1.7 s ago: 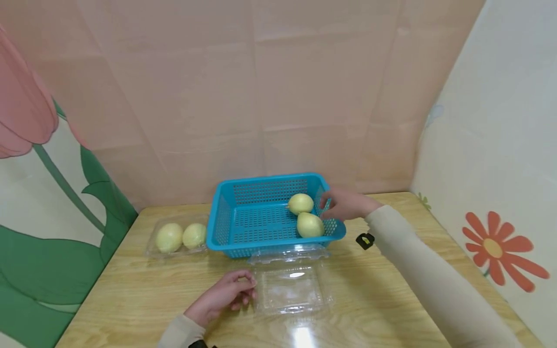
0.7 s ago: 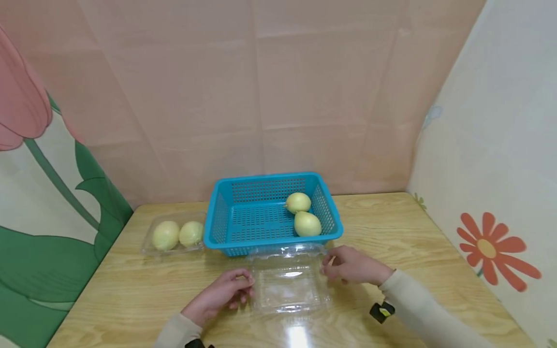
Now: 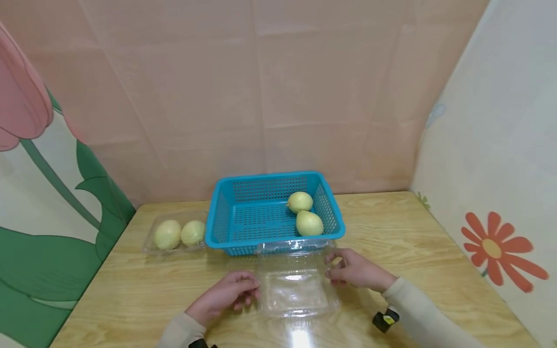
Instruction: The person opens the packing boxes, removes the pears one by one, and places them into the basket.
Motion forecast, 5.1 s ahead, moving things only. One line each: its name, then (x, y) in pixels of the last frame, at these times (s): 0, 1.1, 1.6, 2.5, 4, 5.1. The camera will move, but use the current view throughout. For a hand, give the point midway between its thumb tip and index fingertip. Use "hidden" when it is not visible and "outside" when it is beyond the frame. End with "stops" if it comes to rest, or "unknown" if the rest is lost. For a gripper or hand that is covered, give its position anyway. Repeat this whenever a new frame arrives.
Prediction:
clear plastic clamshell box: (296, 283) (348, 278) (369, 275) (375, 243) (374, 228) (376, 228)
clear plastic clamshell box: (178, 235) (178, 235) (178, 235) (178, 235) (175, 242) (175, 253)
pale yellow pear: (192, 233) (192, 233) (192, 233) (192, 233) (190, 240) (190, 252)
pale yellow pear: (168, 234) (168, 234) (168, 234) (168, 234) (164, 241) (161, 253)
left hand: (270, 288) (228, 262) (202, 254) (160, 250) (151, 249) (151, 263)
right hand: (336, 270) (385, 265) (406, 259) (411, 226) (421, 229) (375, 272)

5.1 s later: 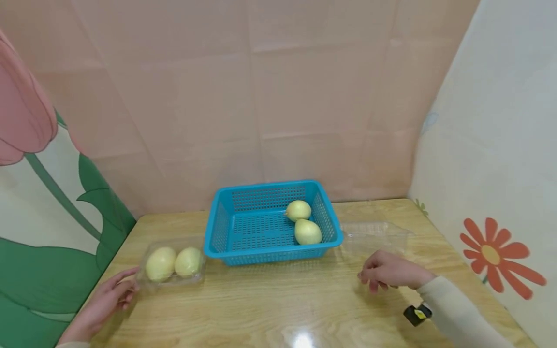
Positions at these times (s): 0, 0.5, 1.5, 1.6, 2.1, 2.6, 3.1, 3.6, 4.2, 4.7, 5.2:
clear plastic clamshell box: (173, 264) (176, 272) (182, 294) (186, 295) (218, 297) (249, 292) (275, 287) (286, 286) (291, 287) stops
pale yellow pear: (189, 262) (192, 269) (200, 293) (203, 295) (235, 296) (266, 290) (288, 282) (302, 281) stops
pale yellow pear: (160, 264) (162, 273) (168, 293) (171, 295) (201, 296) (234, 288) (258, 285) (266, 281) (264, 289) stops
left hand: (150, 274) (152, 285) (154, 302) (157, 305) (190, 304) (222, 298) (250, 297) (263, 302) (267, 309) stops
right hand: (373, 280) (367, 284) (363, 287) (363, 288) (359, 292) (339, 297) (303, 307) (276, 310) (269, 316) (272, 316) (273, 311)

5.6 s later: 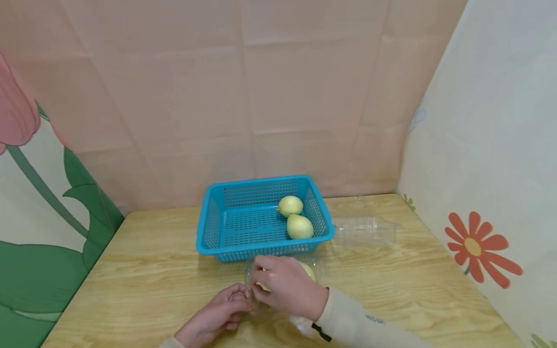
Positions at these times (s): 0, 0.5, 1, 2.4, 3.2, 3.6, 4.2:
clear plastic clamshell box: (285, 282) (283, 284) (281, 284) (278, 286) (271, 286) (270, 288) (266, 289)
pale yellow pear: (305, 274) (305, 274) (305, 274) (291, 287) (313, 275) (322, 254) (307, 223)
left hand: (261, 304) (260, 306) (259, 309) (255, 291) (246, 294) stops
right hand: (264, 286) (295, 287) (312, 282) (305, 291) (326, 277) (335, 256) (321, 224)

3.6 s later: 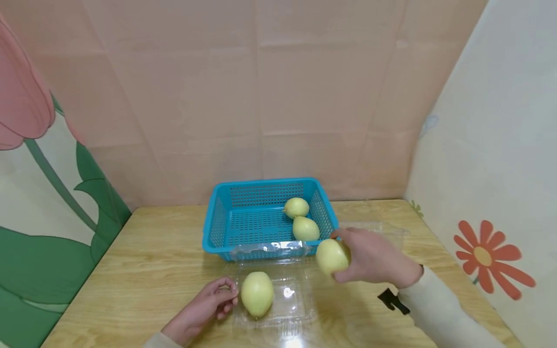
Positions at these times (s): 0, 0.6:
pale yellow pear: (332, 257) (317, 225)
right hand: (342, 260) (328, 227)

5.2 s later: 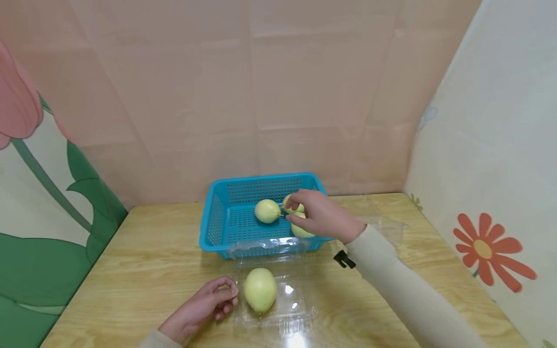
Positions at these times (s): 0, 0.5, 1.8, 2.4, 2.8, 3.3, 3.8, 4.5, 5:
pale yellow pear: (260, 289) (260, 289) (263, 290) (262, 290) (263, 290) (263, 291) (267, 288) (275, 283) (293, 279)
right hand: (297, 215) (301, 264) (273, 296) (271, 297) (271, 298) (273, 298) (274, 294) (280, 285) (299, 282)

